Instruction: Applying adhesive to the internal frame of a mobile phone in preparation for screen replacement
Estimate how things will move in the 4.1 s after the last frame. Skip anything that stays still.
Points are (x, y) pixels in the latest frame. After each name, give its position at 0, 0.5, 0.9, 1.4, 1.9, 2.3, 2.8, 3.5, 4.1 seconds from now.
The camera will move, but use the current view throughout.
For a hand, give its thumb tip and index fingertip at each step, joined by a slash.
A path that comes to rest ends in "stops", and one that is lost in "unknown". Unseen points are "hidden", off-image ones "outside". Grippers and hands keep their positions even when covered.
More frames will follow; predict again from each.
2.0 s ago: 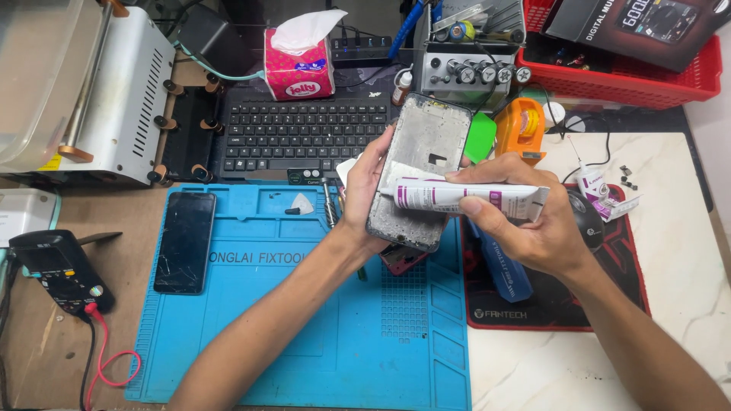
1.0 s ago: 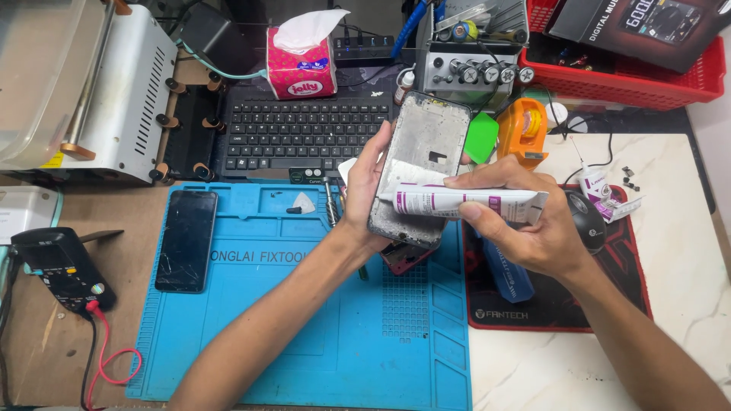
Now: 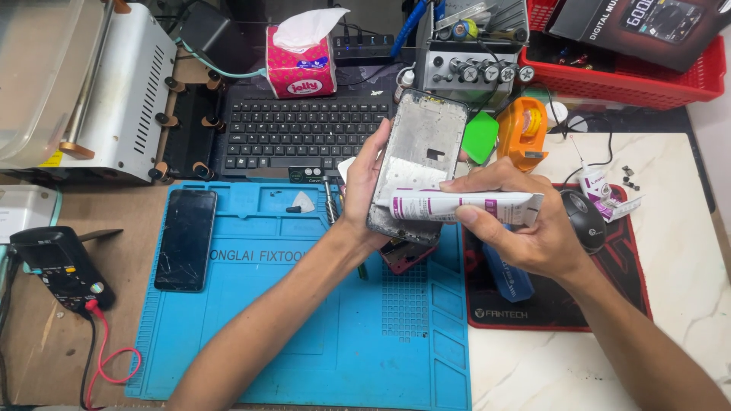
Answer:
gray metal phone frame: (417, 168) (418, 166) (417, 166) (417, 166) (417, 167) (417, 159) (418, 177) (415, 201) (424, 209)
white and purple adhesive tube: (464, 207) (461, 213) (462, 212) (463, 212) (464, 205) (570, 118) (528, 149) (452, 207) (447, 204)
left hand: (389, 121)/(455, 128) (388, 122)/(454, 131) (389, 121)/(454, 128) (389, 122)/(453, 131) (389, 121)/(455, 130) (397, 128)/(443, 138) (360, 135)/(428, 163) (344, 156)/(431, 203) (361, 164)/(444, 210)
right hand: (464, 211)/(454, 188) (461, 220)/(448, 194) (462, 216)/(448, 192) (463, 217)/(449, 192) (465, 210)/(455, 186) (582, 111)/(572, 97) (530, 147)/(516, 127) (454, 217)/(445, 188) (448, 213)/(445, 187)

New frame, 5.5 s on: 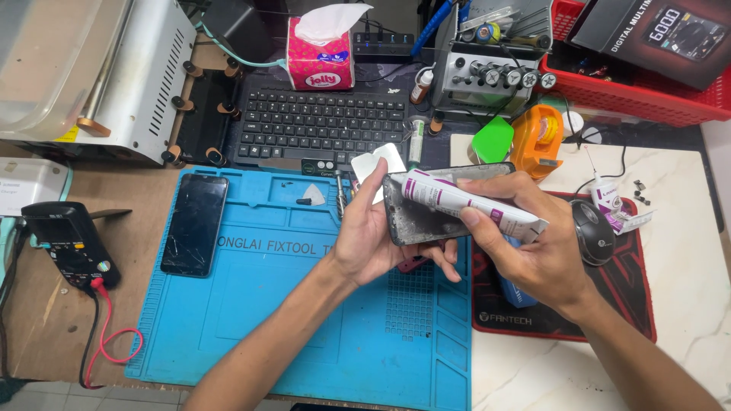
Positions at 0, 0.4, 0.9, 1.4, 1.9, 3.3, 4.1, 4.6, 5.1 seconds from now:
left hand: (384, 162)/(470, 202) (386, 161)/(473, 201) (386, 160)/(472, 197) (387, 157)/(473, 196) (388, 160)/(470, 201) (389, 160)/(469, 206) (389, 161)/(467, 215) (389, 162)/(467, 216) (391, 164)/(467, 223)

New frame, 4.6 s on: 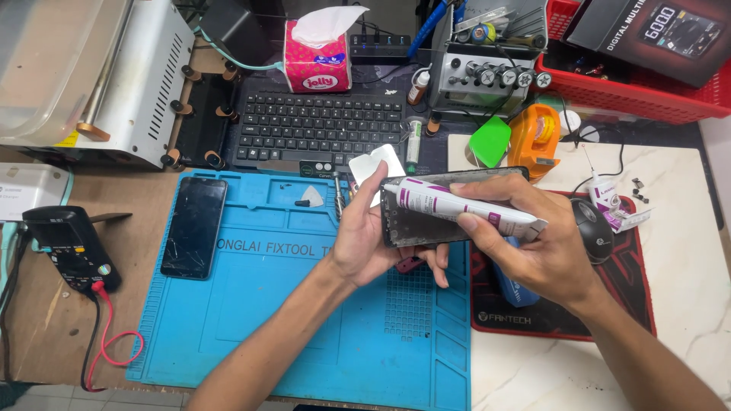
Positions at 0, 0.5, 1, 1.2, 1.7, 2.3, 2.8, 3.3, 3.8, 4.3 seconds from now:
white and purple adhesive tube: (467, 210) (470, 211) (470, 215) (471, 218) (473, 220) stops
right hand: (464, 221)/(460, 191) (468, 221)/(463, 193) (467, 224)/(463, 200) (468, 228)/(462, 202) (469, 228)/(463, 202) (470, 232)/(466, 209) stops

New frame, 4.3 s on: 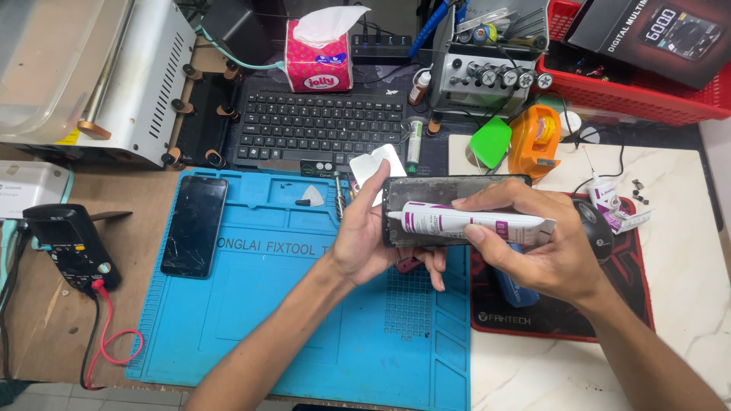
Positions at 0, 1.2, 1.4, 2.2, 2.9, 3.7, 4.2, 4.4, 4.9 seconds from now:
gray metal phone frame: (457, 211) (456, 210) (455, 209) (455, 208) (446, 179) (395, 203) (400, 216) (404, 218) (410, 221)
white and purple adhesive tube: (474, 225) (473, 229) (472, 228) (469, 230) (572, 178) (551, 155) (489, 206) (493, 192) (509, 186)
left hand: (389, 164)/(467, 221) (387, 163)/(465, 214) (388, 163)/(464, 211) (384, 161)/(460, 209) (337, 140)/(443, 158) (365, 153)/(427, 176) (378, 158)/(443, 193) (386, 162)/(448, 205) (389, 167)/(453, 203)
right hand: (470, 232)/(468, 210) (468, 239)/(466, 217) (467, 240)/(465, 217) (465, 240)/(463, 219) (579, 176)/(573, 154) (560, 159)/(548, 138) (487, 210)/(480, 189) (492, 202)/(485, 176) (504, 190)/(504, 165)

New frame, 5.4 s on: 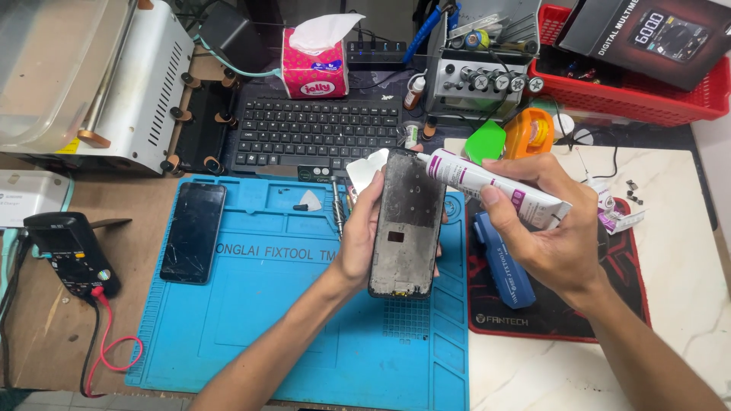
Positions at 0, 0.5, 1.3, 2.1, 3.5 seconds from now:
left hand: (382, 171)/(427, 155) (386, 172)/(427, 150) (388, 177)/(451, 209) (391, 178)/(454, 214) (396, 182)/(457, 214)

